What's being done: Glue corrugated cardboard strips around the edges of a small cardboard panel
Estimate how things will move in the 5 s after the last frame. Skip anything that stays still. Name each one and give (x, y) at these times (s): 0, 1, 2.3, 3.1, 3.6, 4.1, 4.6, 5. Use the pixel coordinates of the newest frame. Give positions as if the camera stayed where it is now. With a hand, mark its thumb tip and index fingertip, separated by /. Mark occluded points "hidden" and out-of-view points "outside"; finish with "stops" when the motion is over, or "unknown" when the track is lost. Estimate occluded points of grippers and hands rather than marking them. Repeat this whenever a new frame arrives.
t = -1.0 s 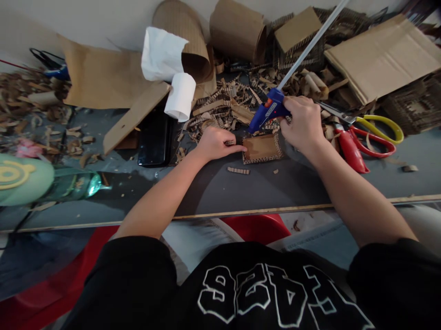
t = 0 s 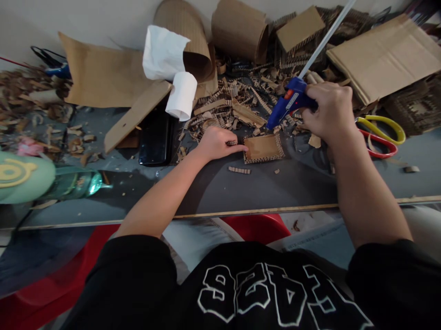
blue hot glue gun: (291, 98) (298, 98) (274, 104) (272, 107) (278, 103) (283, 102) (286, 100) (288, 99)
right hand: (304, 116)/(310, 105) (309, 107)/(305, 100) (280, 115)/(274, 102) (283, 116)/(273, 105) (290, 113)/(279, 104) (296, 115)/(288, 105) (300, 116)/(295, 108) (302, 114)/(298, 109)

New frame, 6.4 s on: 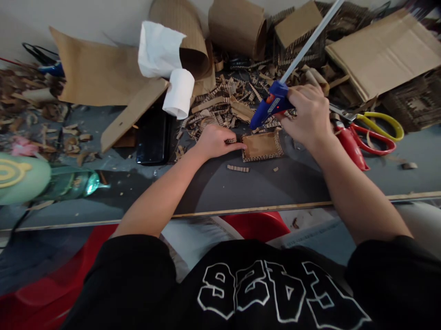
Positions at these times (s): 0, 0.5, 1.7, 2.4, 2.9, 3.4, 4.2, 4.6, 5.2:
blue hot glue gun: (273, 101) (268, 104) (269, 104) (273, 101) (277, 100) (277, 100) (280, 99) (292, 89) (290, 99)
right hand: (273, 111)/(274, 97) (271, 113)/(269, 101) (274, 113)/(269, 102) (276, 110)/(272, 100) (280, 110)/(280, 101) (280, 111)/(282, 101) (285, 111)/(286, 98) (293, 104)/(296, 92) (292, 109)/(294, 98)

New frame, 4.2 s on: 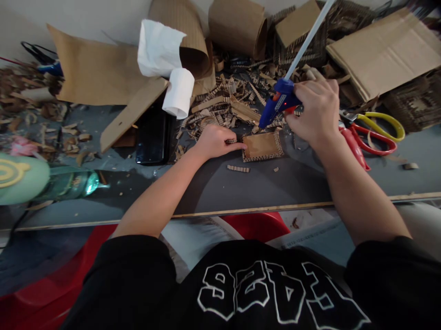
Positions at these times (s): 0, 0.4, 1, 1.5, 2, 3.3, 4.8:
blue hot glue gun: (280, 99) (293, 89) (291, 99) (288, 101) (296, 97) (302, 98) (302, 98)
left hand: (246, 150)/(227, 147) (247, 150)/(228, 147) (246, 149)/(229, 147) (246, 150)/(229, 147) (247, 150)/(229, 147) (242, 133)/(248, 124) (247, 133)/(248, 130)
right hand: (286, 111)/(286, 98) (294, 104)/(297, 92) (293, 108)/(294, 98) (293, 105)/(286, 94) (295, 103)/(296, 87) (254, 144)/(249, 127) (274, 124)/(271, 131)

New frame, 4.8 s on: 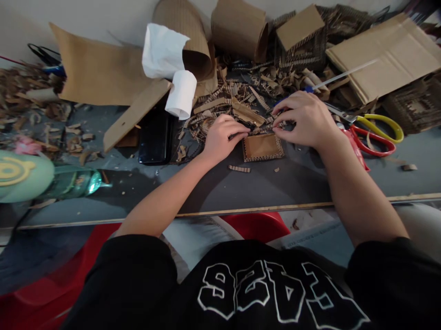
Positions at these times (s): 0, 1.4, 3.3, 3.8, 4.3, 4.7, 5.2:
scissors with red and yellow handles: (363, 128) (363, 128) (385, 92) (340, 131) (303, 162) (305, 153) (341, 144)
narrow corrugated cardboard strip: (260, 131) (247, 117) (247, 132) (250, 130) (253, 138) (256, 135) (244, 123)
left hand: (248, 134)/(249, 130) (248, 127)/(251, 107) (249, 121)/(255, 131) (253, 122)/(253, 141) (262, 135)/(261, 149) (259, 130)/(261, 143) (249, 125)/(246, 125)
right hand: (275, 126)/(272, 132) (260, 124)/(260, 126) (352, 106)/(370, 125) unknown

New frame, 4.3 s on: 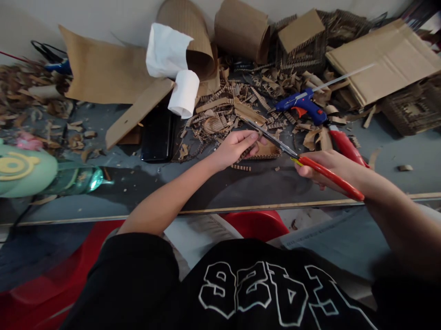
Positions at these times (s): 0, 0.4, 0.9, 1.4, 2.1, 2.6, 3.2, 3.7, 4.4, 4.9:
small cardboard panel with corrugated edging: (261, 148) (261, 148) (261, 148) (261, 148) (261, 148) (261, 148) (261, 148) (263, 150) (260, 149) (261, 124)
scissors with red and yellow handles: (303, 160) (305, 151) (341, 142) (395, 129) stops
narrow corrugated cardboard strip: (255, 137) (258, 134) (246, 122) (254, 123) (262, 130) (259, 132) (258, 136) (258, 137) (257, 137) (260, 110)
left hand: (264, 134)/(262, 148) (261, 129)/(263, 142) (251, 124)/(247, 124) (251, 124)/(251, 120) (250, 132)/(250, 127) (246, 133)/(247, 131) (245, 135)/(248, 135) (245, 135)/(247, 136) (238, 122)/(228, 137) (248, 124)/(242, 124)
right hand: (291, 171)/(309, 177) (287, 159)/(304, 173) unknown

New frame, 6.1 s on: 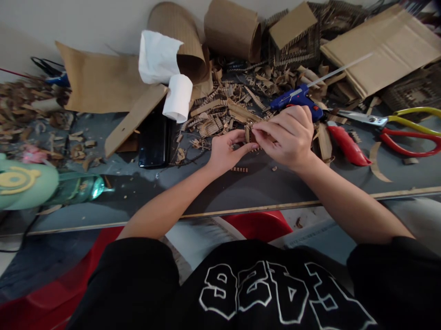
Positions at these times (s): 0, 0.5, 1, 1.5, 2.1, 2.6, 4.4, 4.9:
small cardboard panel with corrugated edging: (263, 137) (262, 131) (246, 129) (246, 131) (253, 150) (254, 156) (240, 145) (237, 146)
narrow corrugated cardboard strip: (261, 124) (258, 118) (248, 113) (248, 115) (262, 135) hidden hidden hidden
left hand: (261, 146)/(254, 138) (256, 139)/(251, 136) (232, 119)/(229, 130) (234, 120)/(229, 132) (246, 133)/(243, 128) (250, 139)/(250, 134) (241, 128)/(249, 131) (240, 130)/(247, 137)
right hand: (256, 134)/(250, 129) (260, 128)/(257, 113) (268, 119)/(270, 122) (273, 115)/(270, 91) (254, 143)/(278, 143) (253, 142)/(269, 145) unknown

